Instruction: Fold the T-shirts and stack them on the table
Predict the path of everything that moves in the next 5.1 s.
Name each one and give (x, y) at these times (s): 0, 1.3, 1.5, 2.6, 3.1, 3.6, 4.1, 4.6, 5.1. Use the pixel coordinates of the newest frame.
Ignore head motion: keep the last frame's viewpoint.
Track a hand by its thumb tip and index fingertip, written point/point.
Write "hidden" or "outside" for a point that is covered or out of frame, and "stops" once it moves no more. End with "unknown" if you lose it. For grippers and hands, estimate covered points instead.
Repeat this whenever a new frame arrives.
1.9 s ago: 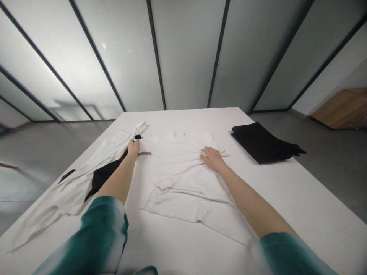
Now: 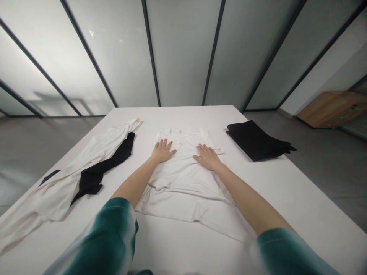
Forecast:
white T-shirt: (185, 170) (185, 165) (185, 166) (186, 162) (186, 162) (186, 161) (184, 165) (184, 155) (182, 148)
right hand: (194, 156)/(197, 147) (191, 146)/(195, 139) (197, 143)/(199, 137) (198, 154)/(202, 145) (221, 159)/(222, 160) (228, 174)/(228, 173) (232, 200)/(227, 183) (237, 144)/(229, 141) (209, 162)/(209, 153)

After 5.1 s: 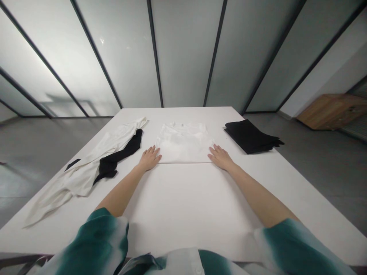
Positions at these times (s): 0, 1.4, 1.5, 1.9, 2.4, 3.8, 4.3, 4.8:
white T-shirt: (184, 144) (188, 156) (188, 155) (187, 151) (186, 151) (187, 151) (194, 159) (192, 154)
left hand: (160, 156)/(159, 150) (155, 139)/(150, 137) (156, 134)/(152, 133) (158, 131)/(157, 128) (171, 155)/(167, 147) (175, 158)/(172, 157) (187, 159)/(187, 150) (177, 144)/(172, 139)
right hand: (208, 156)/(208, 149) (223, 138)/(225, 139) (222, 134)/(224, 135) (216, 133)/(216, 133) (202, 157)/(204, 149) (212, 138)/(215, 130) (199, 152)/(204, 145) (207, 143)/(210, 138)

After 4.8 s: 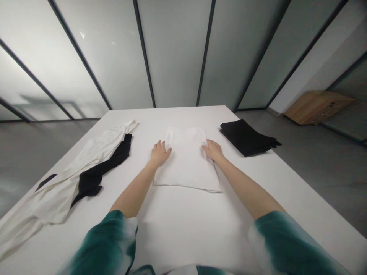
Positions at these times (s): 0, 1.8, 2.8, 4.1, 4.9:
white T-shirt: (187, 158) (188, 122) (185, 144) (182, 151) (184, 144)
left hand: (171, 149)/(165, 143) (164, 100)/(166, 104) (172, 159)/(171, 149) (180, 168)/(176, 161) (173, 153)/(173, 155)
right hand: (203, 146)/(205, 140) (216, 104)/(216, 106) (202, 153)/(201, 147) (191, 164)/(188, 161) (198, 161)/(191, 154)

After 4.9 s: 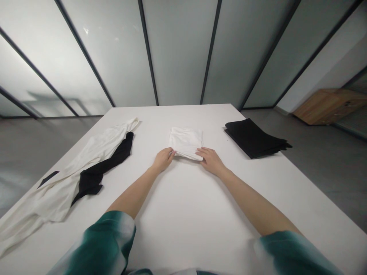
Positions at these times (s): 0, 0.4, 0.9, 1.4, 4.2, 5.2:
white T-shirt: (186, 144) (187, 144) (190, 154) (189, 155) (254, 132) (259, 133)
left hand: (175, 152)/(175, 155) (173, 160)/(175, 159) (176, 141)/(175, 141) (186, 161)/(184, 149) (167, 147)/(167, 145) (167, 150)/(166, 146)
right hand: (201, 162)/(194, 154) (208, 158)/(199, 153) (203, 146)/(203, 148) (191, 159)/(191, 149) (261, 138)/(275, 134) (203, 151)/(200, 148)

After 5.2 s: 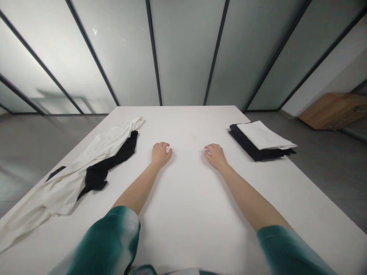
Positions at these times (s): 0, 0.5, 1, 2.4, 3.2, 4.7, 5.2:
off-white T-shirt: (75, 168) (75, 168) (75, 168) (75, 168) (75, 168) (139, 95) (185, 114)
left hand: (171, 150)/(169, 146) (177, 155)/(171, 145) unknown
right hand: (206, 152)/(204, 149) (198, 155)/(202, 146) (196, 157)/(201, 147) (195, 158)/(201, 147) (198, 157)/(201, 149) (196, 149)/(200, 136) (202, 132)/(199, 130)

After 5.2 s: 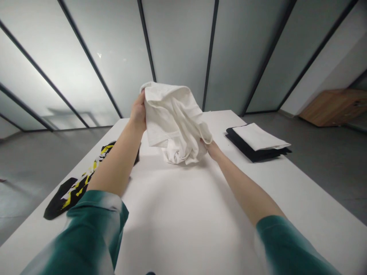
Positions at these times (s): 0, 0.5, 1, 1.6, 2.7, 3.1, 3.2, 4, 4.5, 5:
off-white T-shirt: (177, 124) (185, 156) (195, 162) (196, 162) (194, 164) (198, 175) (199, 182) (189, 157) (187, 156) (183, 151)
left hand: (146, 90)/(151, 91) (149, 151)/(151, 150) (184, 149)/(185, 150) (176, 143)/(174, 147) (174, 174)/(175, 158) (176, 175)/(179, 175) (174, 171)/(175, 173) (161, 156)/(157, 153) (147, 146)/(147, 145) (177, 169)/(177, 162)
right hand: (199, 138)/(197, 136) (229, 129)/(224, 131) (229, 138)/(225, 143) (231, 147)/(227, 147) (219, 165)/(217, 157) (227, 176)/(223, 175) (235, 168)/(231, 167) (220, 152)/(221, 150) (225, 142)/(226, 142) (207, 161)/(206, 161)

